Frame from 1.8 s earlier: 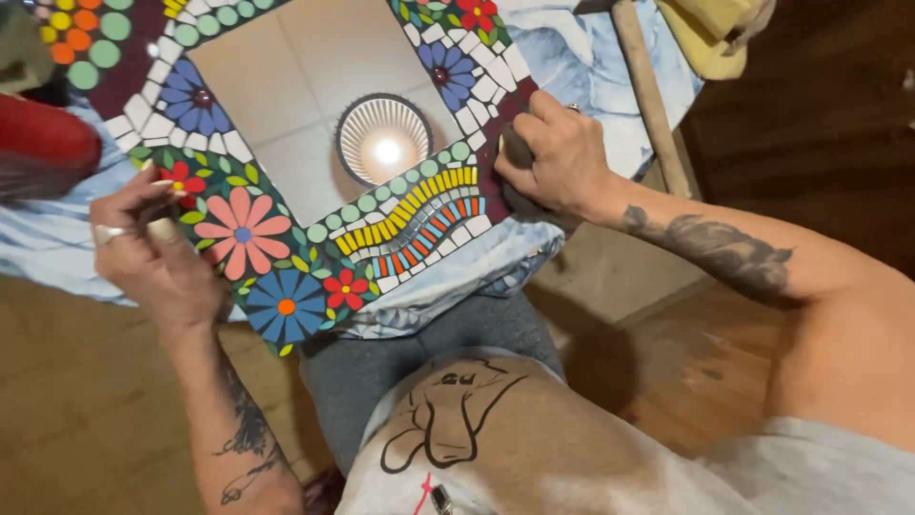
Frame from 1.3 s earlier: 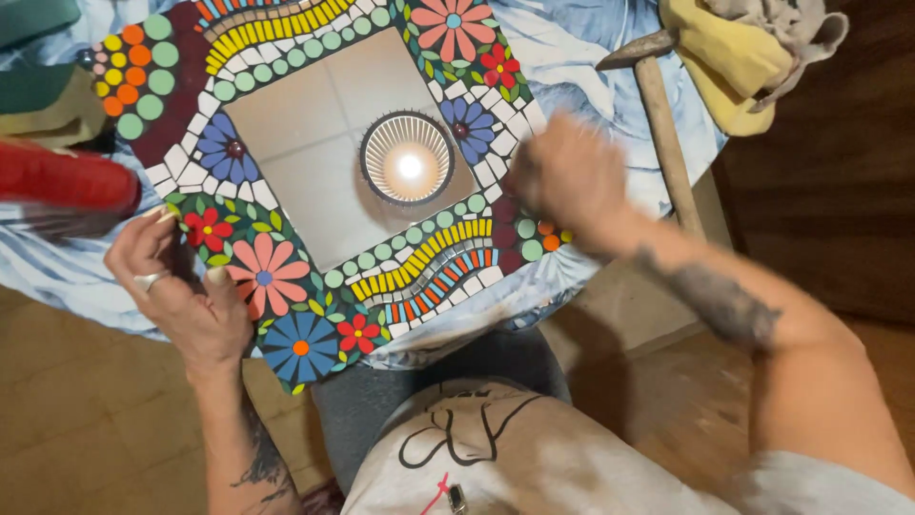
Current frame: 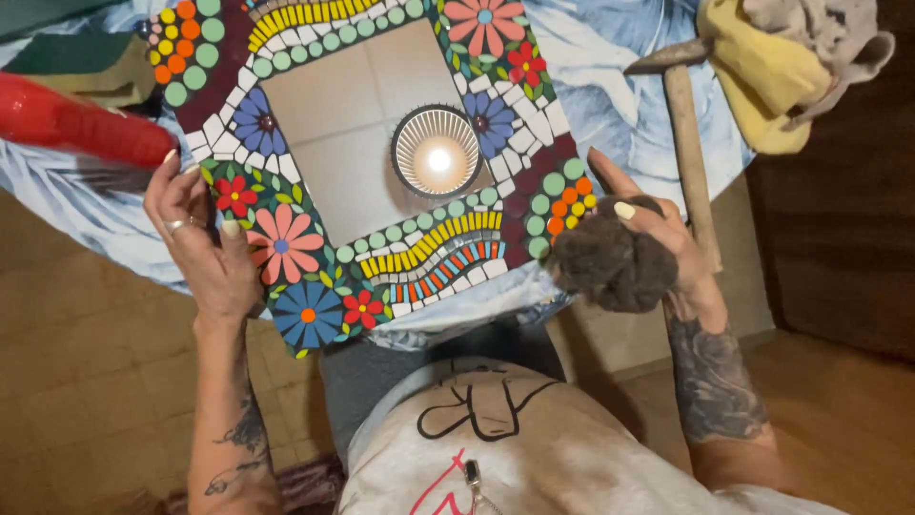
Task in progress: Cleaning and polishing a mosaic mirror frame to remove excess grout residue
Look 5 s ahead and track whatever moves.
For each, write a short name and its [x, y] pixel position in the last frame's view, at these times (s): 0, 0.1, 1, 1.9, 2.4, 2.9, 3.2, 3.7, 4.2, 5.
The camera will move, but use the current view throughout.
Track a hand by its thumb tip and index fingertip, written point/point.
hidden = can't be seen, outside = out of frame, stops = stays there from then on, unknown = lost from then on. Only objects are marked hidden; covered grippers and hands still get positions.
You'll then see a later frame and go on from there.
mosaic-framed mirror: [377, 132] [380, 133] [427, 177] [434, 177] [419, 167] [404, 131] [400, 143] [383, 160] [366, 165] [366, 176]
dark brown polishing rag: [615, 262] [615, 265] [481, 290] [477, 288] [489, 224] [522, 232] outside [494, 58] [511, 50] outside
left hand: [231, 216]/[194, 167] [237, 222]/[195, 168] [238, 230]/[212, 183] [242, 219]/[223, 182] [242, 217]/[222, 172] [238, 200]/[215, 149] [233, 209]/[212, 162] [235, 213]/[214, 163] [238, 233]/[216, 174] [255, 224]/[213, 174]
right hand: [626, 217]/[586, 188] [623, 222]/[581, 185] [469, 317]/[477, 310] [471, 290]/[489, 293] [490, 232]/[491, 232] [518, 243]/[533, 232] outside [487, 47]/[505, 37] [503, 42]/[529, 54] outside

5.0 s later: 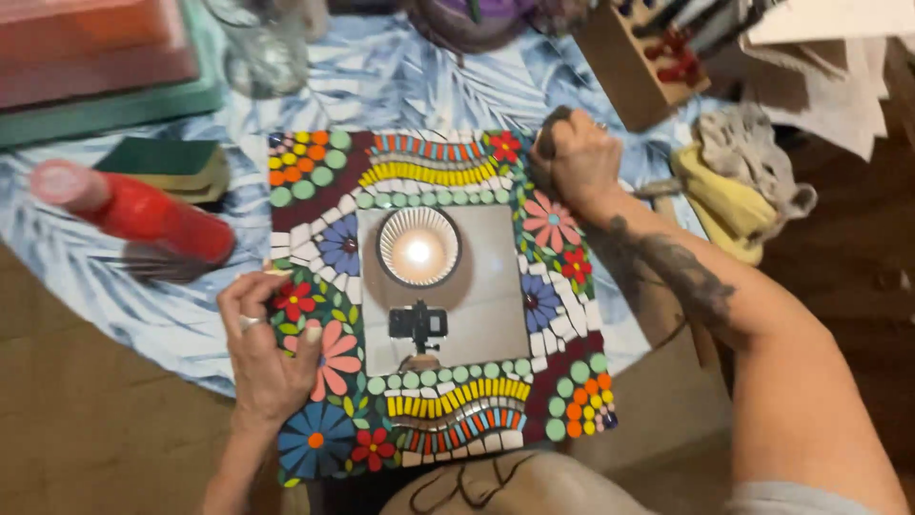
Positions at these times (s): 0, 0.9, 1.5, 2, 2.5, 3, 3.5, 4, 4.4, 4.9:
mosaic-framed mirror: [442, 286] [434, 285] [435, 288] [430, 282] [414, 292] [416, 295] [419, 311] stops
dark brown polishing rag: [552, 139] [374, 117] [367, 116] [283, 145] [317, 193] [306, 153] [295, 190] [298, 358] [317, 393] [350, 481]
left hand: [320, 322]/[283, 275] [304, 324]/[233, 283] [276, 354]/[245, 304] [250, 370]/[219, 315] [228, 371]/[223, 310] [208, 382]/[205, 324] [186, 437]/[190, 348] outside/[138, 470] outside/[182, 474] outside/[173, 480]
right hand: [539, 145]/[559, 143] [359, 128]/[371, 131] [358, 126]/[377, 118] [271, 130]/[282, 125] [300, 211]/[312, 192] [292, 154]/[309, 142] [282, 194]/[291, 174] [303, 380]/[316, 345] [322, 388]/[328, 378] [352, 514]/[365, 487]

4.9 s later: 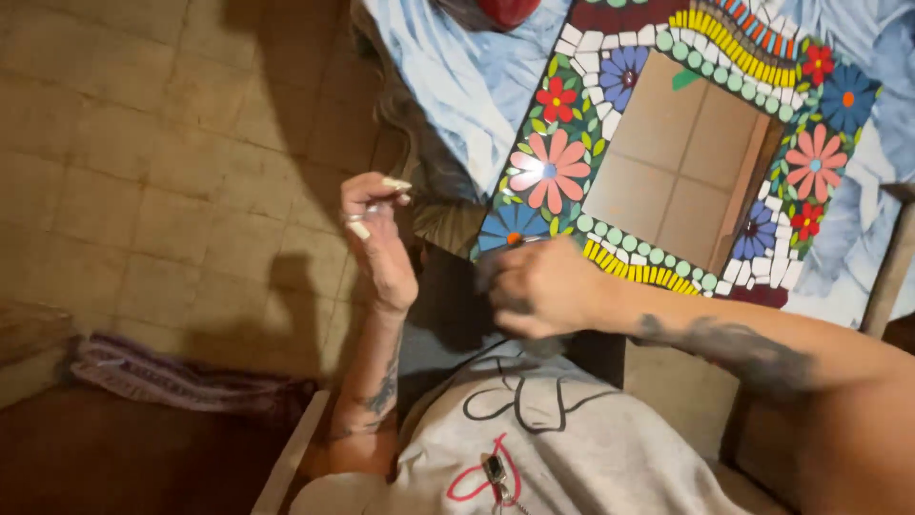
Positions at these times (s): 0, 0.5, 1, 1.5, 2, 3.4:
dark brown polishing rag: [500, 290] [564, 276] [583, 262] [605, 280] [651, 318] [731, 318]
left hand: [354, 225]/[390, 188] [340, 232]/[385, 208] [356, 219]/[391, 205] [347, 215]/[376, 209] [399, 231]/[415, 224] [405, 206]/[418, 193]
right hand: [493, 316]/[507, 303] [562, 287]/[585, 272] [570, 257]/[603, 251] [598, 298]/[625, 293] [649, 314]/[672, 318] [723, 292]/[726, 299]

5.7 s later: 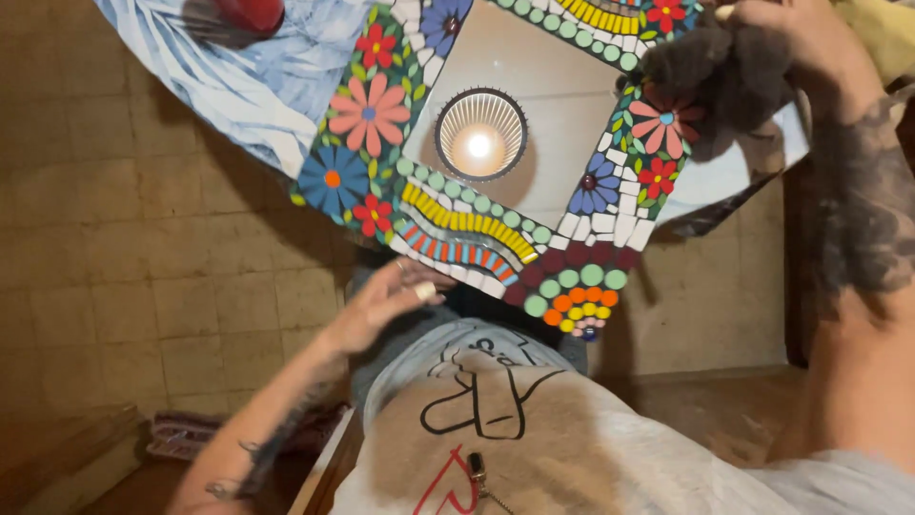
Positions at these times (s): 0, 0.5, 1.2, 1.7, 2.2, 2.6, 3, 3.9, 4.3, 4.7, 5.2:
mosaic-framed mirror: [515, 117] [490, 119] [513, 92] [527, 99] stops
dark brown polishing rag: [715, 79] [770, 205] [719, 299] [726, 331] [548, 249] [479, 264] [556, 229] [312, 246] [587, 235] [467, 238] [672, 217]
left hand: [422, 296]/[439, 268] [359, 209]/[381, 236] [372, 90]/[338, 148] [425, 99]/[375, 99] [400, 291]/[358, 191] [352, 298]/[297, 173] [314, 278]/[264, 199] [344, 270]/[322, 227] [585, 223]/[611, 223] [470, 256]/[483, 239] [662, 220]/[672, 213]
right hand: [740, 26]/[728, 7] [787, 161]/[757, 130] [739, 281]/[724, 239] [736, 311]/[720, 274] [551, 201]/[563, 213] [480, 224]/[480, 220] [565, 188]/[569, 198] [421, 331]/[390, 303] [589, 310]/[568, 308] [642, 304]/[648, 314] [706, 300]/[693, 307]

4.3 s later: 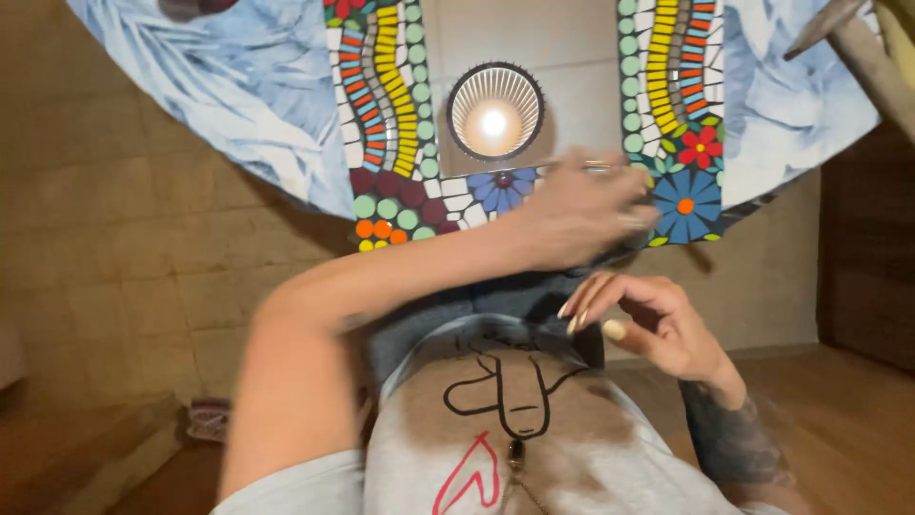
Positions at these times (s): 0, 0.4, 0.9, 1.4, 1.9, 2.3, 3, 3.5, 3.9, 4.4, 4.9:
dark brown polishing rag: [615, 229] [473, 239] [726, 200] [607, 216] [688, 208] [685, 198] [703, 116] [702, 133] [690, 111] [670, 99] outside
left hand: [613, 214]/[644, 214] [477, 260]/[491, 240] [713, 204]/[727, 195] [601, 230]/[617, 211] [689, 232]/[682, 218] [687, 222]/[678, 215] [700, 152]/[705, 147] [686, 156]/[710, 154] [662, 134]/[702, 124] [641, 113]/[679, 109] [665, 29]/[707, 14]
right hand: [608, 330]/[586, 324] [680, 316]/[689, 325] [762, 321]/[746, 322] [825, 290]/[799, 300] [860, 296]/[821, 305] [835, 293]/[804, 307] [836, 265]/[808, 279] [869, 236]/[838, 257] [857, 232]/[846, 244] [881, 200]/[861, 221] outside/[904, 183]

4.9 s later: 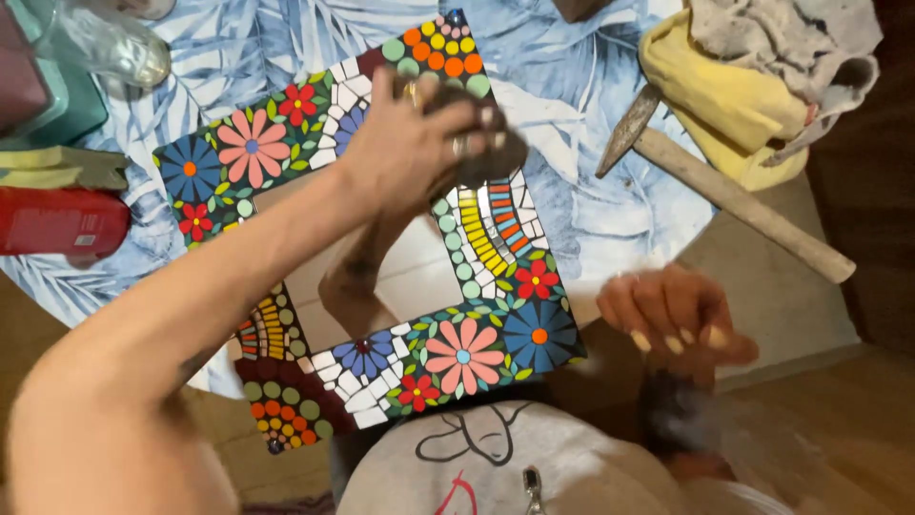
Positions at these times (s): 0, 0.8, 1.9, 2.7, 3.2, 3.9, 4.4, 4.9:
dark brown polishing rag: [479, 140] [397, 145] [433, 110] [407, 57] [346, 123] outside [422, 301] [283, 325]
left hand: [465, 173]/[500, 149] [403, 185]/[415, 171] [424, 125]/[450, 92] [397, 71]/[425, 44] [369, 139]/[366, 109] [507, 512]/[552, 460] [387, 476]/[431, 447] [441, 452]/[468, 417]
right hand: [699, 334]/[690, 336] [629, 210]/[642, 232] [608, 209]/[623, 228] [584, 211]/[605, 233] [613, 246]/[625, 268] outside [428, 295]/[428, 283] [280, 323]/[283, 318]

